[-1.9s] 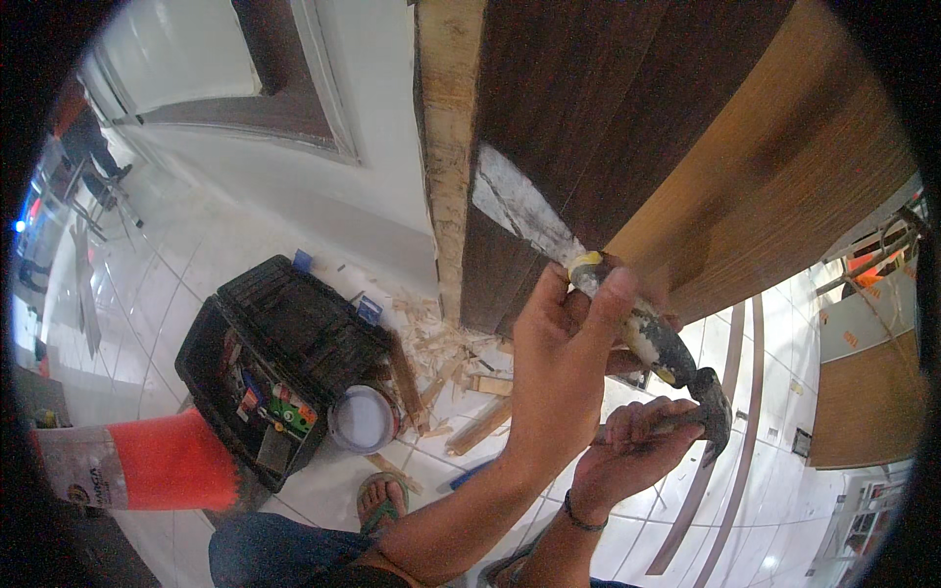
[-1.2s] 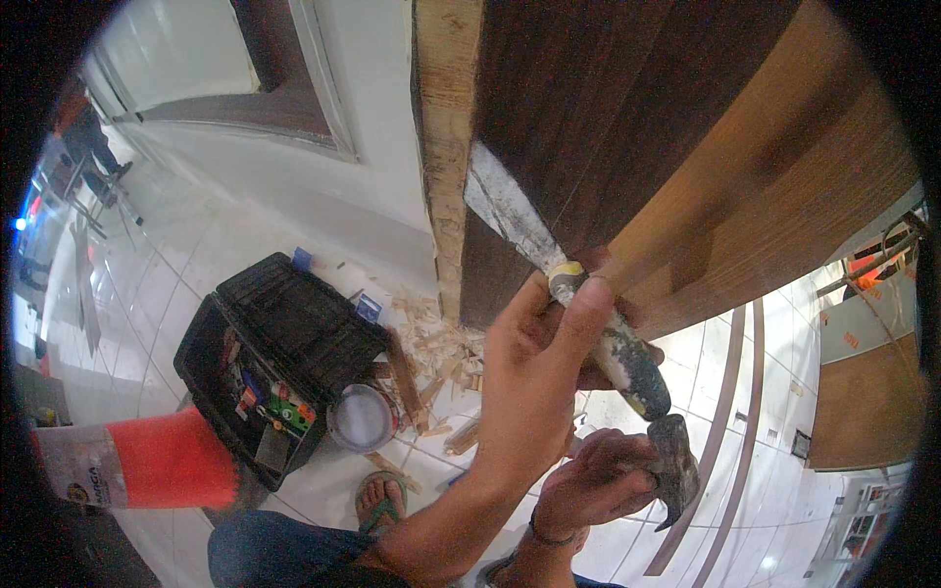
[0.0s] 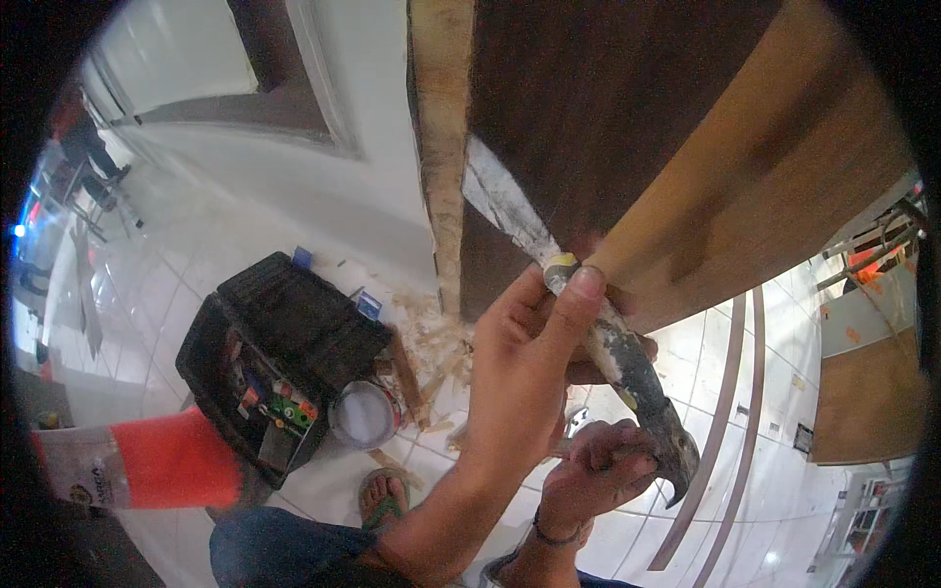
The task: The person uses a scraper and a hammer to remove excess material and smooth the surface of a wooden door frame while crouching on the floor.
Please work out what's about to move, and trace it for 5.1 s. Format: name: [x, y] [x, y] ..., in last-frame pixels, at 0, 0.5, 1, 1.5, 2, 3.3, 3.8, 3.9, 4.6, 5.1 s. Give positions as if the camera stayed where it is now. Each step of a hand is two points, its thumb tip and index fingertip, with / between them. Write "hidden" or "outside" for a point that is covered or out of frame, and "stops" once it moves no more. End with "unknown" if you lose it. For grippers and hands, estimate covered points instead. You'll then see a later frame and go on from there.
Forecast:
metal scraper with black and yellow handle: [557, 262] [565, 263] [567, 260] [591, 267] [573, 256] [587, 288] [654, 306] [647, 310] [622, 334] [640, 317]
claw hammer: [632, 453] [635, 452] [650, 444] [677, 441] [674, 431] [670, 421] [670, 430] [646, 438] [651, 432] [651, 414]
left hand: [581, 272]/[597, 262] [591, 271]/[607, 259] [599, 267]/[612, 262] [610, 277]/[621, 260] [607, 268]/[612, 254] [620, 306]/[617, 279] [648, 372]/[635, 333] [606, 334]/[587, 311] [471, 159]/[451, 155] [503, 161]/[481, 158]
right hand: [649, 466]/[631, 443] [680, 485]/[658, 446] [691, 454]/[656, 434] [710, 454]/[695, 413] [712, 437]/[687, 405] [700, 415]/[679, 389] [710, 405]/[694, 395] [720, 405]/[696, 401] [709, 410]/[715, 394] [713, 384]/[714, 365]

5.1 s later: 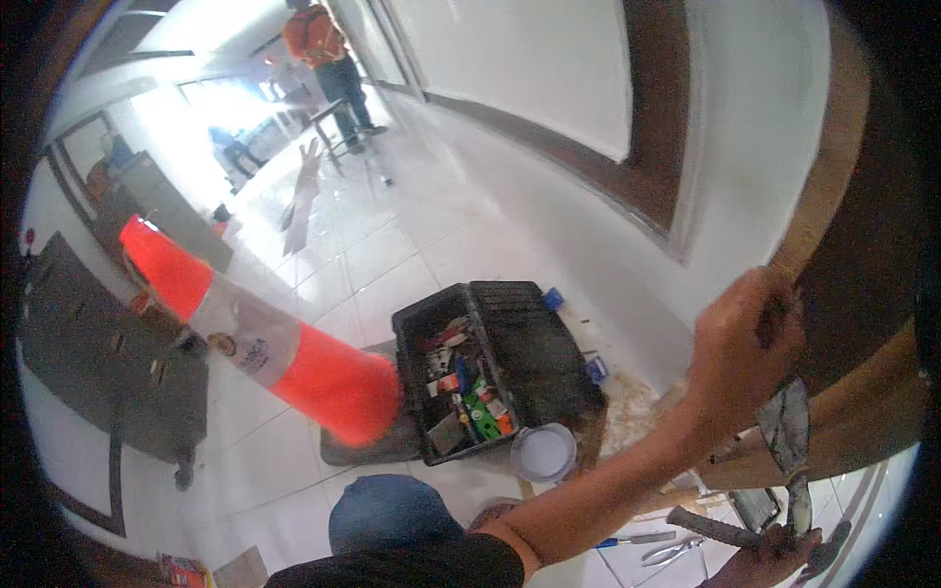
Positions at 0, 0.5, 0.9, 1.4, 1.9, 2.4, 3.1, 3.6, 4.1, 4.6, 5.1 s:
metal scraper with black and yellow handle: [794, 463] [779, 445] [784, 446] [752, 436] [744, 426] [757, 439] [771, 404] [769, 400] [778, 400] [779, 410] [776, 400]
claw hammer: [762, 542] [753, 523] [749, 523] [758, 514] [766, 511] [757, 541] [757, 537] [758, 539] [762, 551] [762, 544] [761, 542]
left hand: [780, 316]/[769, 307] [684, 434]/[684, 420] [666, 470]/[673, 457] [722, 508]/[726, 496] [759, 463]/[763, 458] [769, 479]/[769, 475] [788, 438]/[786, 443] [787, 433]/[788, 438] [796, 429]/[796, 438] stops
right hand: [813, 533]/[819, 520] [802, 521]/[801, 513] [811, 517]/[805, 508] [799, 488]/[793, 493] [784, 510]/[792, 485] [783, 554]/[785, 518] [788, 549]/[779, 513] [786, 553]/[779, 519] [782, 567]/[785, 532] [781, 559]/[785, 521] [780, 560]/[784, 523]

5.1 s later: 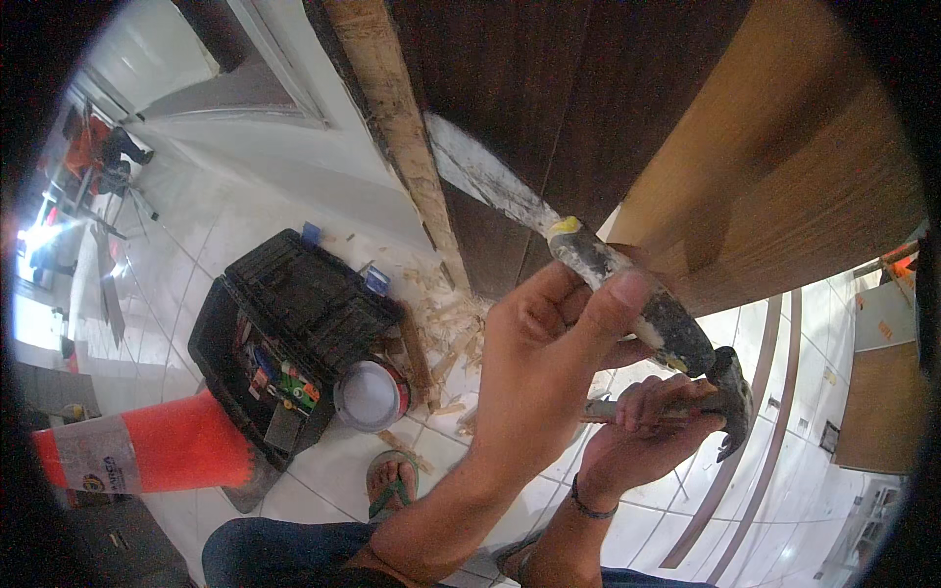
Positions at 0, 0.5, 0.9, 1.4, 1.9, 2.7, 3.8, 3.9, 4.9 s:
metal scraper with black and yellow handle: [563, 229] [560, 232] [560, 232] [542, 224] [563, 253] [539, 258] [541, 247] [541, 247] [546, 239]
claw hammer: [676, 407] [674, 408] [672, 427] [646, 431] [661, 439] stops
left hand: [622, 269]/[633, 266] [619, 272]/[631, 271] [615, 274]/[632, 274] [591, 269]/[615, 251] [607, 311]/[612, 283] [574, 314]/[604, 290] [598, 319]/[620, 310] [599, 317]/[621, 309] [605, 299]/[627, 292]
right hand: [718, 421]/[698, 373] [719, 420]/[697, 373] [714, 442]/[702, 394] [699, 458]/[671, 405] [690, 466]/[667, 417] [687, 471]/[656, 419] [678, 462]/[658, 414] [681, 463]/[657, 413] [707, 471]/[693, 410]

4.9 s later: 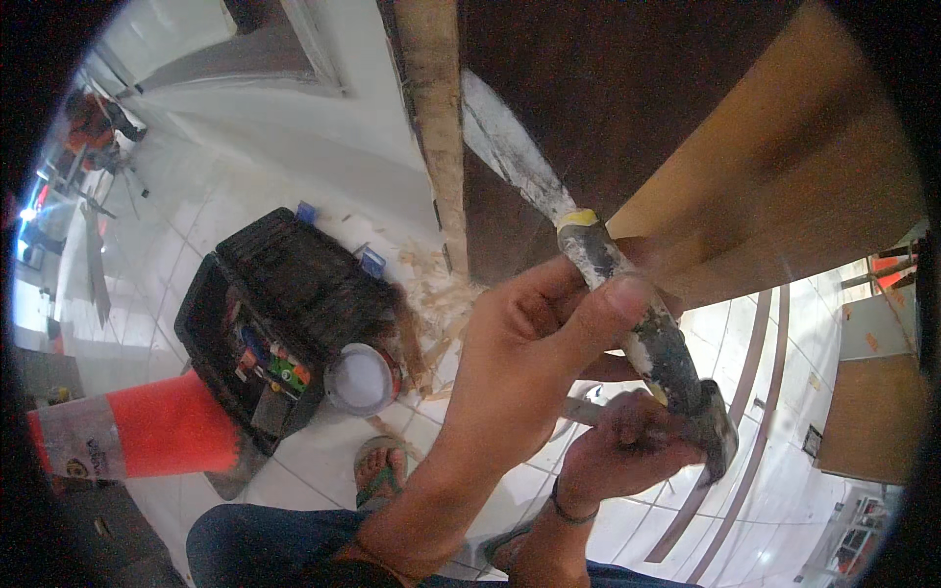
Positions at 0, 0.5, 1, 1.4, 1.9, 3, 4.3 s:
metal scraper with black and yellow handle: [576, 220] [580, 212] [611, 242] [728, 231] [797, 239] [763, 274] [762, 208]
claw hammer: [659, 426] [667, 420] [682, 397] [689, 384] [678, 413] [666, 442] [682, 388]
left hand: [635, 280]/[647, 277] [630, 271]/[644, 256] [650, 328]/[645, 310] [709, 369]/[698, 303] [425, 112]/[434, 112] [430, 148]/[444, 142] [472, 90]/[491, 92]
right hand: [709, 458]/[693, 401] [712, 445]/[673, 407] [729, 419]/[708, 356] [664, 355]/[688, 330] [758, 396]/[747, 354] [725, 425]/[714, 379] [726, 357]/[754, 340]

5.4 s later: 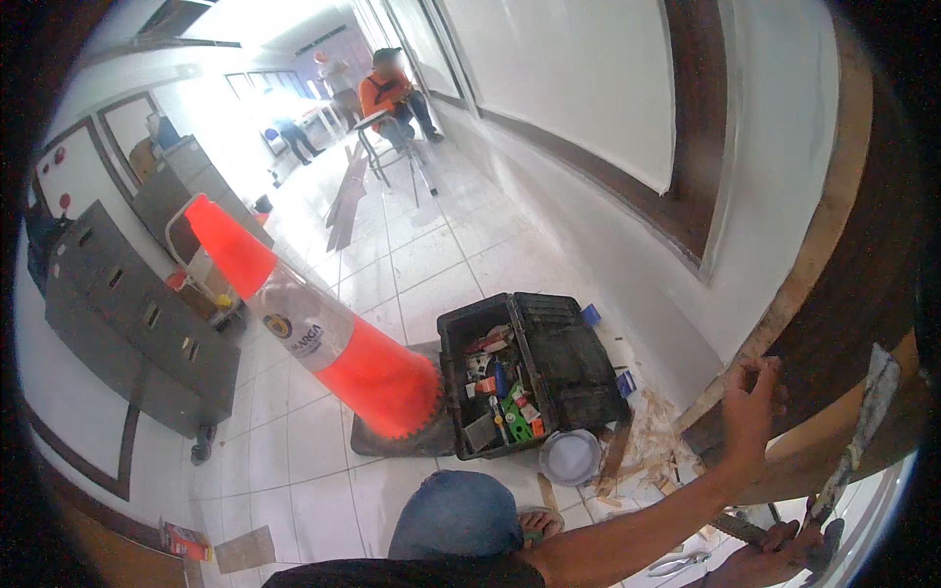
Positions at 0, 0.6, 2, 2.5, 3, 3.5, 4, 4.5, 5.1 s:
metal scraper with black and yellow handle: [856, 444] [854, 450] [849, 446] [855, 463] [848, 467] [848, 467] [841, 459] [847, 463] [863, 457]
claw hammer: [772, 541] [768, 543] [762, 539] [768, 549] stops
left hand: [768, 356]/[774, 366] [785, 389]/[767, 335] [771, 401]/[768, 347] [745, 416]/[747, 407] [828, 206]/[812, 160] [803, 285]/[797, 262] [801, 284]/[794, 269] [796, 289]/[784, 279] [808, 284]/[799, 272]
right hand: [823, 534]/[831, 519] [824, 535]/[826, 520] [813, 540]/[821, 518] [801, 542]/[799, 536] [807, 550]/[803, 539] [804, 555]/[798, 553] [802, 549]/[798, 544] stops

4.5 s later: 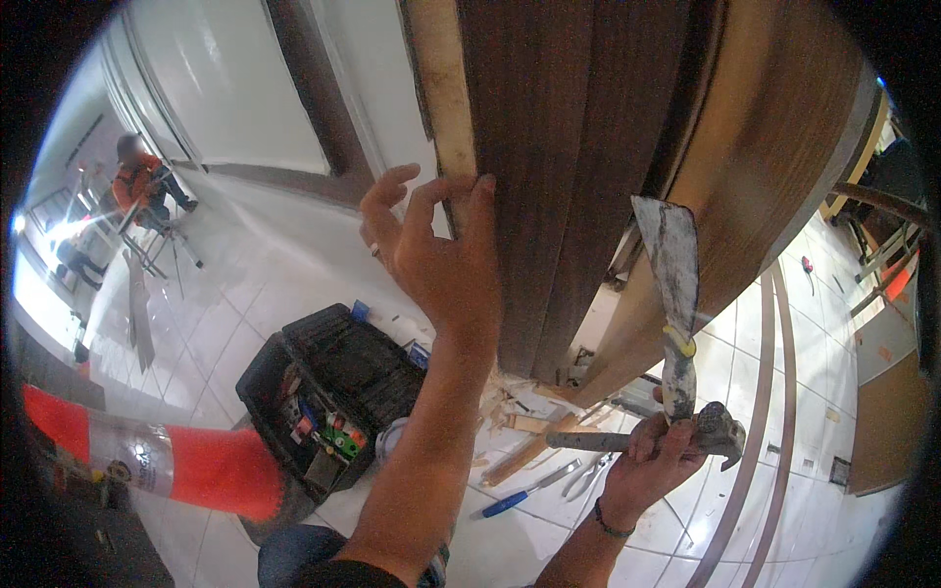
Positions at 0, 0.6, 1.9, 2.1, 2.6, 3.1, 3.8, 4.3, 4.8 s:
metal scraper with black and yellow handle: [679, 316] [703, 297] [704, 296] [707, 293] [701, 301] [699, 300] [666, 288] [679, 290] [685, 293]
claw hammer: [651, 442] [658, 433] [655, 433] [659, 426] [646, 440] [650, 436] [649, 421] stops
left hand: [482, 191]/[459, 190] [493, 179]/[470, 173] [506, 180]/[486, 168] [496, 183]/[469, 168] [493, 183]/[475, 165] [486, 185]/[476, 171] [456, 169]/[445, 140] [456, 175]/[447, 147] [456, 175]/[451, 152]
right hand: [691, 419]/[680, 413] [690, 413]/[694, 406] [719, 407]/[707, 384] [704, 405]/[700, 385] [717, 409]/[710, 381] [695, 407]/[688, 390] [685, 395]/[672, 401] [689, 394]/[677, 398] [691, 396]/[680, 392]

